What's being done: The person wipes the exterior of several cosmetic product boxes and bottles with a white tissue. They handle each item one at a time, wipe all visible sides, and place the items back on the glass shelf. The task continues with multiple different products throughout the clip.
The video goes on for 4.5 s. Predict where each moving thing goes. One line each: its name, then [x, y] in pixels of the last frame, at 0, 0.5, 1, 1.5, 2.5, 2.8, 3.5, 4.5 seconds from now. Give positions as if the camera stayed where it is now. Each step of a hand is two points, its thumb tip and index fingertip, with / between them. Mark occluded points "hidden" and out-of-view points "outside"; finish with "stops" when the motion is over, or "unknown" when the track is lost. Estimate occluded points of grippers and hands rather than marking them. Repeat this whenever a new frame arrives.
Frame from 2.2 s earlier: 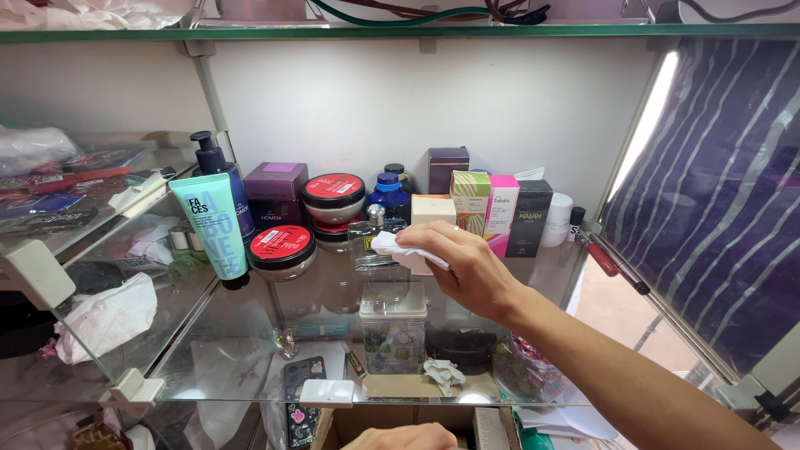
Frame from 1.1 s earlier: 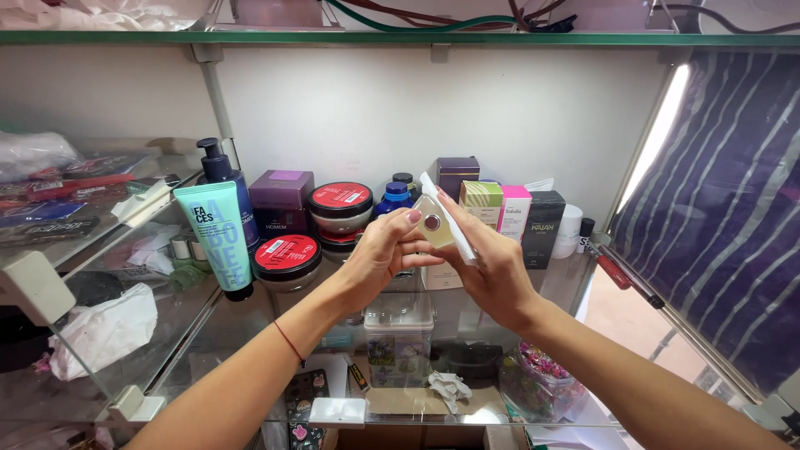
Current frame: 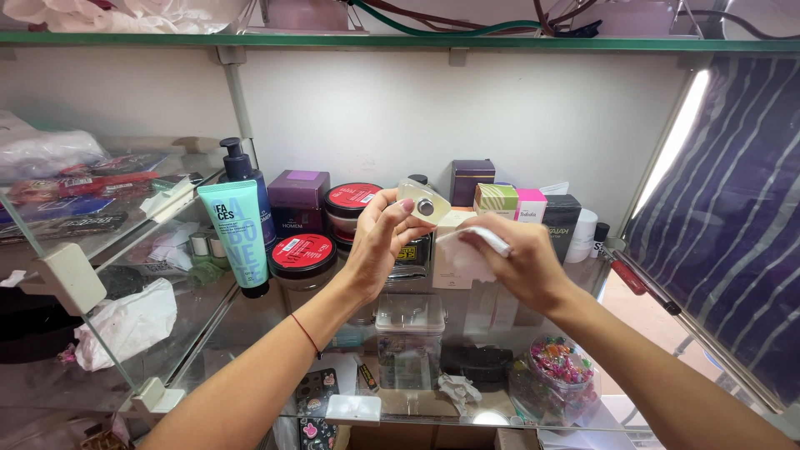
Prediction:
white tissue: [472, 252] [454, 225] [465, 223] [490, 223] [473, 238] [460, 231] [439, 237] [443, 243]
clear perfume bottle with pale yellow liquid: [422, 204] [458, 245] [453, 230] [462, 225] [444, 246] [436, 243] [430, 201] [434, 204]
left hand: [408, 199]/[418, 192] [449, 234]/[449, 225] [444, 225]/[450, 216] [454, 223]/[466, 224] [473, 259]/[467, 239] [465, 251]/[457, 228] [409, 194]/[439, 190] [423, 190]/[456, 184]
right hand: [467, 233]/[458, 229] [443, 262]/[439, 202] [448, 248]/[452, 203] [461, 239]/[475, 204] [465, 243]/[456, 229] [457, 243]/[441, 220] [451, 265]/[420, 243] [452, 274]/[420, 251]

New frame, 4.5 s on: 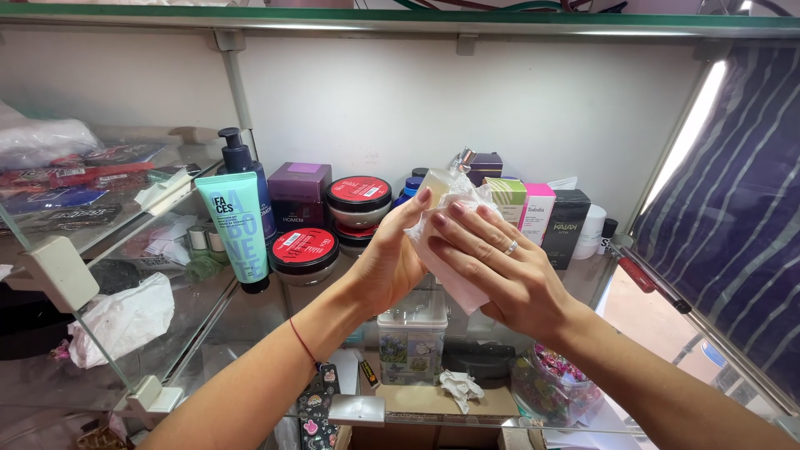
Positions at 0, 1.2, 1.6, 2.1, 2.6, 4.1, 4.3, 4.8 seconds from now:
white tissue: [451, 240] [453, 242] [463, 221] [444, 250] [434, 262] [511, 230] [507, 234] [508, 243]
clear perfume bottle with pale yellow liquid: [441, 200] [450, 203] [439, 227] [439, 221] [439, 215] [479, 273] [474, 274] [393, 258]
left hand: [430, 185]/[464, 180] [433, 207]/[454, 177] [431, 196]/[444, 184] [401, 183]/[455, 187] [413, 195]/[439, 183] [487, 278]/[465, 210] [489, 286]/[468, 213] [400, 265]/[402, 204]
right hand: [460, 273]/[427, 248] [464, 282]/[434, 250] [450, 255]/[441, 214] [444, 267]/[421, 257] [444, 270]/[419, 267] [477, 230]/[476, 235] [473, 235]/[472, 237] [475, 232]/[465, 223]

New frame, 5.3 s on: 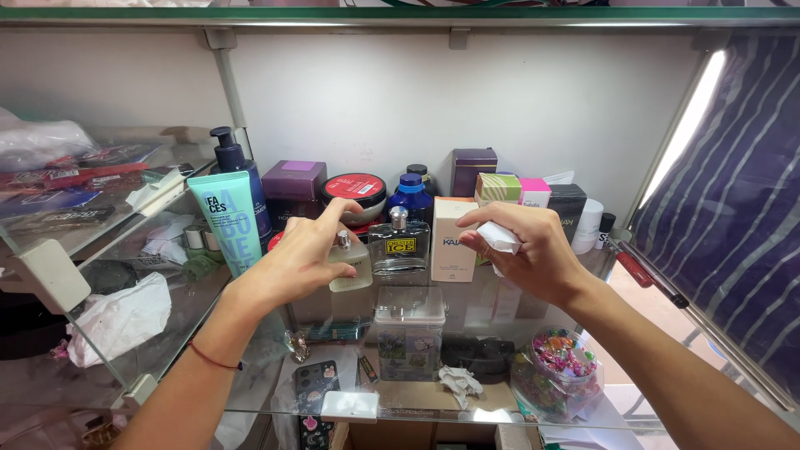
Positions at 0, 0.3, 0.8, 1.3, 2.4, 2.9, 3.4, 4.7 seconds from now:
white tissue: [498, 239] [495, 240] [492, 243] [491, 246] [491, 244] [489, 243] [488, 244] [486, 251]
left hand: [347, 281]/[358, 218] [345, 279]/[359, 214] [350, 268]/[364, 210] [352, 264]/[360, 228] unknown
right hand: [463, 233]/[453, 222] [462, 232]/[451, 222] [459, 238]/[449, 227] [459, 244]/[446, 233] [459, 241]/[446, 232] [458, 241]/[446, 231] [457, 243]/[445, 232] [441, 259]/[432, 203]

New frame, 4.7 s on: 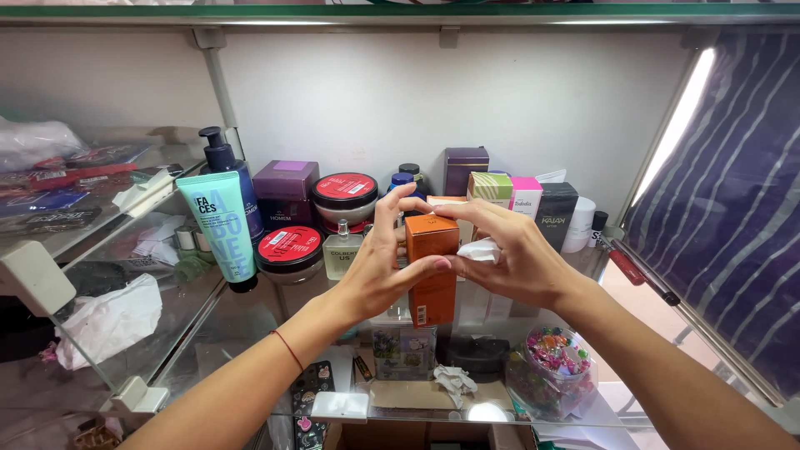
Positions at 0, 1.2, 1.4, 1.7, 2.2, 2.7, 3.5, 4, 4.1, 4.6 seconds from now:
white tissue: [479, 251] [469, 259] [469, 262] [466, 266] [467, 264] [465, 268] [472, 251] [474, 256] stops
orange carton box: [431, 270] [386, 289] [383, 291] [381, 292] [379, 293] [380, 291] [403, 257] [402, 258] [401, 257] [408, 259]
left hand: [448, 261]/[415, 188] [427, 277]/[424, 208] [436, 274]/[428, 202] [435, 277]/[433, 206] [434, 269]/[433, 208] [435, 273]/[435, 212] [437, 272]/[427, 231] [434, 272]/[426, 230] [434, 271]/[425, 229] [435, 281]/[435, 221]
right hand: [434, 260]/[424, 203] [433, 288]/[420, 245] [434, 290]/[421, 247] [434, 288]/[419, 251] [432, 281]/[420, 243] [433, 283]/[420, 250] [444, 249]/[434, 244] [447, 253]/[435, 257] [456, 253]/[430, 248] [449, 258]/[433, 251]

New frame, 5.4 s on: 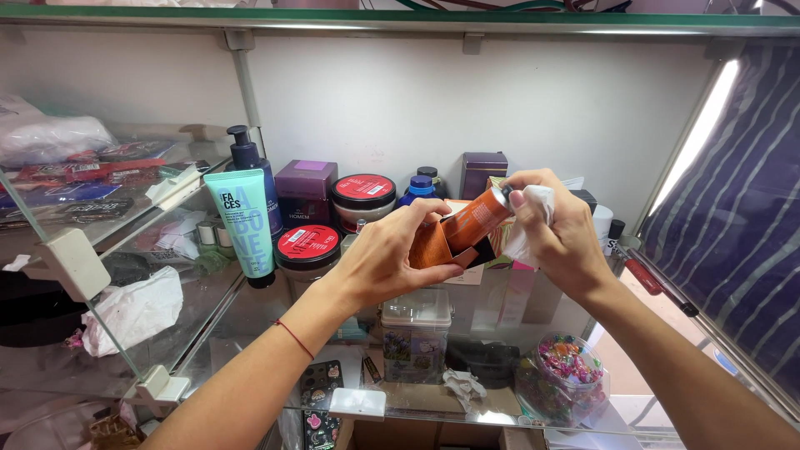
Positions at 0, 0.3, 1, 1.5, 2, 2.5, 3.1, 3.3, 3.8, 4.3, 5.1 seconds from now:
white tissue: [529, 222] [556, 208] [508, 235] [519, 199] [497, 214] [454, 230] [438, 261] [432, 270] [433, 278] [442, 274] [445, 239]
orange carton box: [431, 254] [428, 275] [401, 306] stops
orange cream tube with black cap: [474, 221] [500, 217] [453, 256] [448, 252] [445, 252] [428, 248] [411, 193] [424, 202] [421, 203] [432, 208] [433, 233]
left hand: [455, 273]/[447, 210] [455, 293]/[453, 220] [469, 274]/[477, 224] [458, 236]/[471, 226] [464, 242]/[471, 219] [392, 184]/[452, 184] [356, 166]/[422, 169] [368, 171]/[431, 176] [410, 188]/[428, 181] [415, 188]/[444, 193] [380, 175]/[452, 189]
right hand: [518, 200]/[505, 192] [555, 168]/[534, 168] [502, 204]/[479, 202] [524, 196]/[515, 180] [492, 214]/[483, 203] [465, 246]/[433, 229] [445, 284]/[417, 271] [441, 288]/[411, 278] [439, 292]/[410, 284] [445, 301]/[416, 271] [451, 259]/[417, 240]

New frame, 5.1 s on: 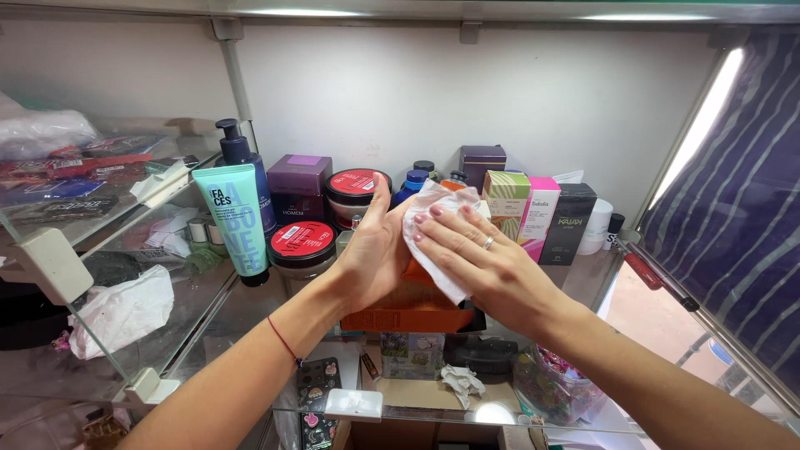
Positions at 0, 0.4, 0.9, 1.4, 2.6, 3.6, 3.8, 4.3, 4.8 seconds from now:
white tissue: [444, 238] [427, 272] [465, 263] [523, 233] [584, 205] [540, 223] [518, 240] [511, 233] [503, 241]
orange carton box: [408, 310] [408, 310] [408, 310] [408, 310] [432, 286] [442, 257] stops
orange cream tube with black cap: [431, 231] [424, 206] [397, 200] [450, 257] [521, 196] [482, 217] [466, 230] [457, 237] hidden
left hand: [376, 171]/[450, 185] [365, 167]/[433, 179] [366, 170]/[401, 158] [453, 233]/[463, 190] [463, 294]/[462, 256] [475, 276]/[470, 198] [470, 275]/[466, 196] [466, 273]/[462, 199] [464, 270]/[453, 233]
right hand: [450, 258]/[415, 239] [449, 286]/[402, 284] [463, 278]/[441, 268] [483, 220]/[463, 201] [586, 151]/[562, 162] [523, 175]/[511, 182] [472, 214]/[471, 209] [470, 232]/[465, 222] [460, 245]/[462, 196]

